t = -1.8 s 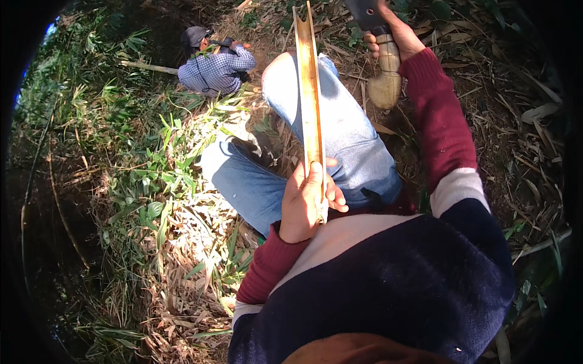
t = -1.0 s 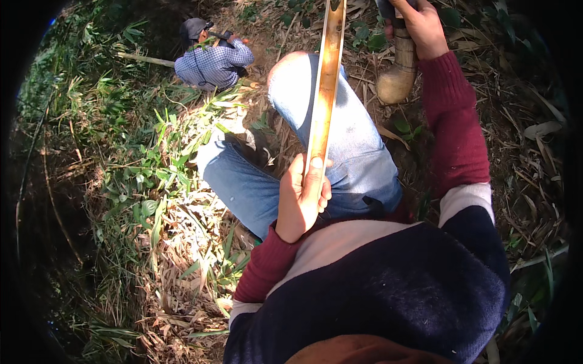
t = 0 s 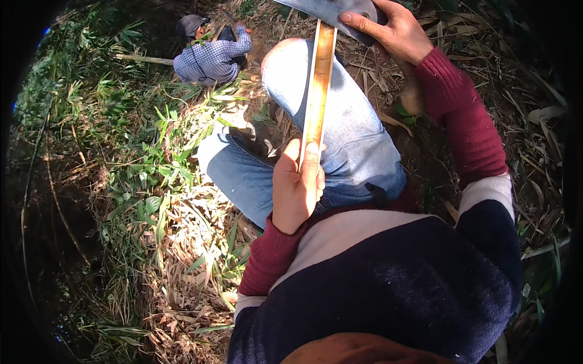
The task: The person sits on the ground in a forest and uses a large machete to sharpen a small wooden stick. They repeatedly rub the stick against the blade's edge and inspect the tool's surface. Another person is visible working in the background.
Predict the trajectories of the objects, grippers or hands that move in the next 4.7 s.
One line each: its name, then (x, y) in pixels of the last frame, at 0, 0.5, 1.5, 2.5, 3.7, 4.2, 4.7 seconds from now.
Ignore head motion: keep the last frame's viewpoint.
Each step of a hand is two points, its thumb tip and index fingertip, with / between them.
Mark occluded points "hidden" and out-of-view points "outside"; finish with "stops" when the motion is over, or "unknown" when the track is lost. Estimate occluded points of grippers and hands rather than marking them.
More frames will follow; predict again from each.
split bamboo stick: (318, 86) (315, 100) (316, 91) (318, 90) (332, 105) (326, 121) (310, 77)
machete with holes in blade: (351, 14) (335, 68) (345, 24) outside outside outside (314, 61)
left hand: (312, 146)/(323, 152) (312, 147)/(323, 154) (314, 145)/(325, 152) (314, 149)/(331, 145) (303, 176)/(322, 191) (307, 179)/(325, 188) (313, 115)/(320, 111)
right hand: (348, 27)/(355, 13) (340, 70)/(347, 46) (342, 39)/(350, 26) (401, 12)/outside (369, 2)/outside outside (355, 71)/(327, 47)

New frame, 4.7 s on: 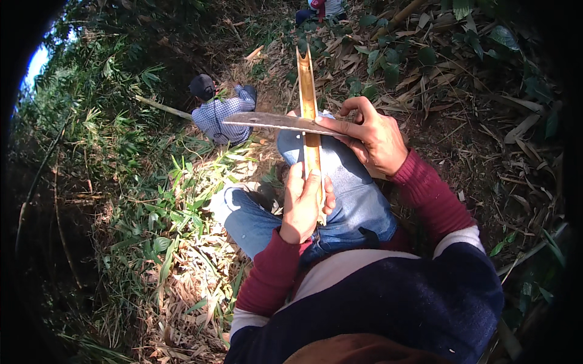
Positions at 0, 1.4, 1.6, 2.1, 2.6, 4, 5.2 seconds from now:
split bamboo stick: (312, 140) (310, 137) (305, 128) (312, 155) (312, 152) (312, 148) (326, 149)
machete with holes in blade: (314, 127) (316, 163) (311, 152) (303, 85) (306, 91) (337, 57) (341, 110)
left hand: (314, 170)/(320, 168) (315, 185)/(321, 178) (313, 186)/(320, 180) (316, 190)/(324, 183) (317, 190)/(325, 185) (316, 190)/(321, 190) (319, 189)/(328, 201)
right hand: (345, 134)/(324, 116) (329, 181)/(323, 142) (324, 173)/(319, 133) (312, 104)/(308, 76) (318, 110)/(317, 80) (335, 54)/(331, 54) (338, 123)/(350, 106)

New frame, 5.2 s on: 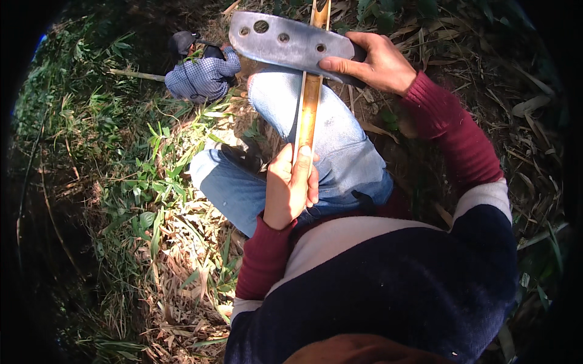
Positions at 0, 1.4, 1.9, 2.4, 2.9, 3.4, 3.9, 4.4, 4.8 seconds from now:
split bamboo stick: (311, 98) (289, 113) (165, 108) (154, 147) (170, 150) (176, 169) (178, 169) (216, 114) (239, 138)
machete with holes in blade: (328, 53) (329, 80) (396, 59) (414, 65) hidden hidden hidden (377, 98) (358, 57)
left hand: (304, 147)/(315, 160) (290, 148)/(307, 149) (188, 124)/(193, 124) (193, 164)/(205, 152) (179, 158)/(190, 147) (172, 165)/(183, 160) (160, 158)/(175, 155) (254, 90)/(249, 90) (275, 111)/(258, 113)
right hand: (326, 68)/(339, 49) (334, 78)/(355, 77) (404, 48)/(405, 64) (413, 65)/(413, 65) (375, 128)/(379, 122) (383, 140)/(385, 133) (377, 141)/(377, 135) (378, 112)/(377, 106) (361, 73)/(354, 63)

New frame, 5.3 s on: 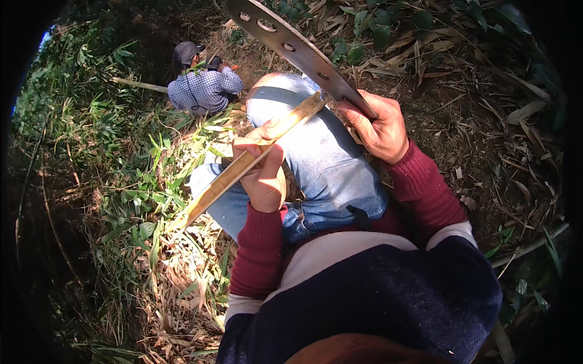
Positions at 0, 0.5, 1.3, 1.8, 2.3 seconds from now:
split bamboo stick: (248, 159) (252, 163) (245, 152) (182, 170) (238, 125)
machete with holes in blade: (337, 86) (328, 93) (346, 80) (375, 120) (368, 135)
left hand: (282, 148)/(259, 151) (283, 146)/(260, 152) (251, 141)/(258, 132) (175, 169)/(182, 152) (249, 114)/(256, 109)
right hand: (341, 112)/(335, 90) (341, 113)/(334, 92) (344, 98)/(340, 92) (370, 128)/(374, 129) (362, 145)/(368, 137)

